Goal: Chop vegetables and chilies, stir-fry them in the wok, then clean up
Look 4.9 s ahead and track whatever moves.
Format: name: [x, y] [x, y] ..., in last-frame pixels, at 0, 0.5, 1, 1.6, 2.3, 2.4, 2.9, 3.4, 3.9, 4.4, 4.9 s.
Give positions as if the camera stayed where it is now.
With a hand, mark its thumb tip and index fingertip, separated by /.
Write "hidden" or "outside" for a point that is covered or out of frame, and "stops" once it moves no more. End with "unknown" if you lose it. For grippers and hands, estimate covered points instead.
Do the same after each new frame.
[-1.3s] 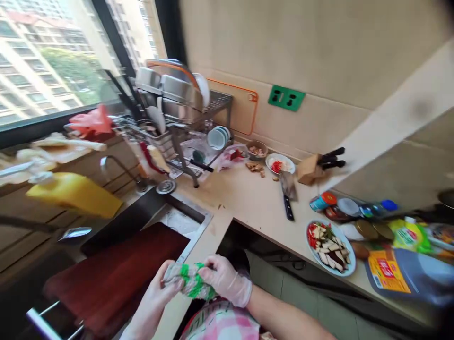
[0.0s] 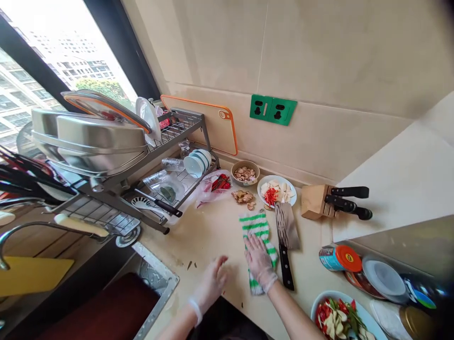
green and white striped cloth: [258, 249] [260, 242] [258, 239] [259, 242] [251, 217] [245, 226] [202, 238] [235, 270] [186, 263] [167, 254] hidden
small ginger scraps: [250, 206] [250, 206] [250, 206] [255, 201] [212, 227] [202, 239] [171, 335] outside outside outside outside
left hand: [228, 274]/[230, 261] [252, 204]/[254, 197] [251, 199]/[251, 198] [257, 201]/[258, 200] [212, 215]/[213, 218] [205, 225]/[206, 227] [170, 303]/[174, 306] outside outside outside outside
right hand: [247, 253]/[243, 240] [247, 245]/[243, 231] [246, 239]/[242, 227] [245, 236]/[245, 222] [244, 211]/[249, 204] [235, 216]/[237, 207] [188, 237]/[184, 230] [230, 271]/[223, 258] [165, 269]/[161, 263] [150, 261]/[147, 254] unknown

